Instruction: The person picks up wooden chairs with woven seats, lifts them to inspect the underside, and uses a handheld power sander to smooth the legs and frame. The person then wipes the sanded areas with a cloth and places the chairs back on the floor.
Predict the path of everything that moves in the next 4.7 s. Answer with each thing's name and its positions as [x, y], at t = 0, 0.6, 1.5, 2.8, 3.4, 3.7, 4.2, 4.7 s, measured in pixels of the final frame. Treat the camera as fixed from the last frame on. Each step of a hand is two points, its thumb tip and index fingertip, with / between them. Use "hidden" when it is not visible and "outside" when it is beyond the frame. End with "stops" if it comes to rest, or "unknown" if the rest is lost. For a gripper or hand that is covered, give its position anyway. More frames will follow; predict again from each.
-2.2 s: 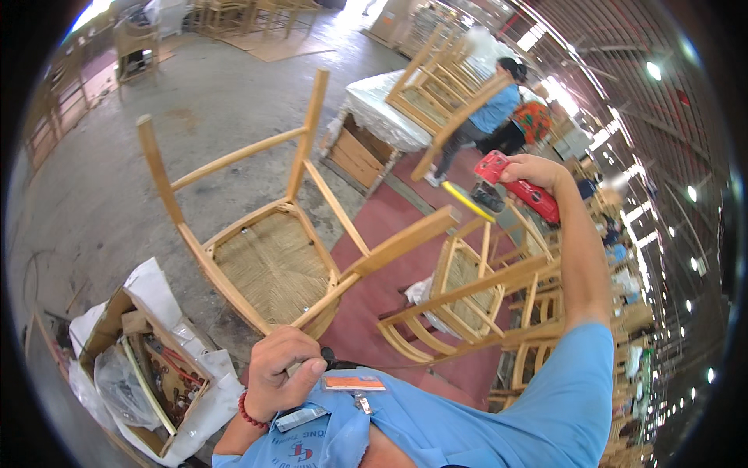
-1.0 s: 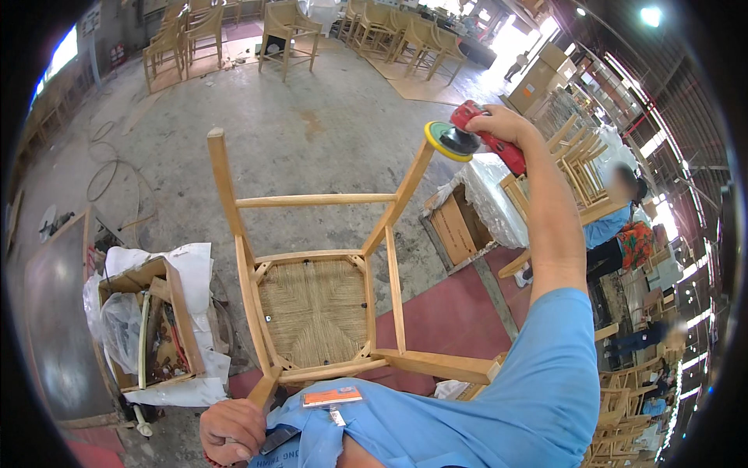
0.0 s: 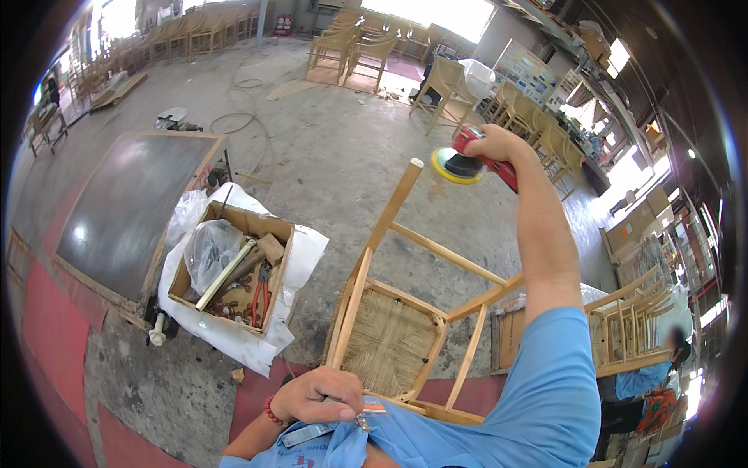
red power sander with round pad: [475, 154] [525, 191] outside [276, 245] [270, 250] stops
white plastic applicator tool: [158, 331] [158, 331] [158, 331] [158, 331] [160, 323] [166, 321] [159, 330] [248, 422]
left hand: [353, 418]/[351, 420] [360, 413]/[360, 413] [348, 396]/[345, 359] [280, 274]/[278, 264] [169, 326]/[154, 323] [172, 329]/[163, 329] [155, 336]/[163, 334] [222, 434]/[249, 415]
right hand: [469, 152]/[475, 141] [523, 187]/[526, 176] outside outside [333, 430]/[336, 429] [332, 438]/[335, 435] [295, 416]/[297, 408] [255, 431]/[234, 419]

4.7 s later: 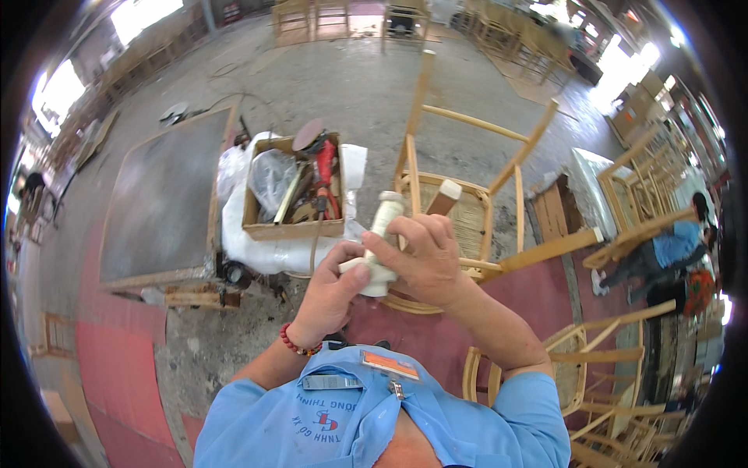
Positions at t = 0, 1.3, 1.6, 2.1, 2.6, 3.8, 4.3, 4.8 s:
white plastic applicator tool: [380, 240] [480, 156] [493, 162] [499, 157] [645, 239] [629, 244] [627, 246] [583, 96]
left hand: [358, 263]/[371, 254] [458, 218]/[443, 203] [457, 214]/[443, 197] [461, 224]/[448, 206] [453, 237]/[453, 213] [443, 236]/[441, 214] [446, 243]/[445, 218] [439, 199]/[438, 234]
right hand: [382, 265]/[369, 238] [456, 181]/[465, 161] [463, 183]/[473, 165] [468, 178]/[481, 165] [630, 228]/[638, 229] [613, 241]/[621, 244] [619, 240]/[625, 246] [571, 95]/[579, 105]

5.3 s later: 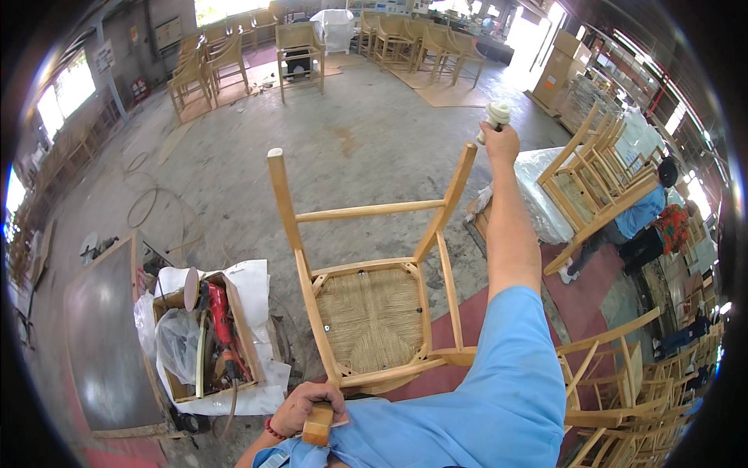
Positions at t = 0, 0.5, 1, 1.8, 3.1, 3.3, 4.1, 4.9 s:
white plastic applicator tool: [494, 118] [483, 118] [408, 94] [295, 107] [196, 434] [201, 428] [199, 424] hidden
left hand: [300, 400]/[337, 413] [298, 401]/[339, 413] [311, 398]/[346, 409] [321, 390]/[349, 404] [204, 444]/[199, 441] [210, 440]/[206, 439] [207, 432]/[203, 434] outside
right hand: [477, 123]/[489, 126] [473, 127]/[485, 129] [391, 110]/[404, 107] [282, 129]/[295, 121] [269, 460]/[258, 421] [268, 438]/[266, 416] [297, 425]/[304, 410] outside

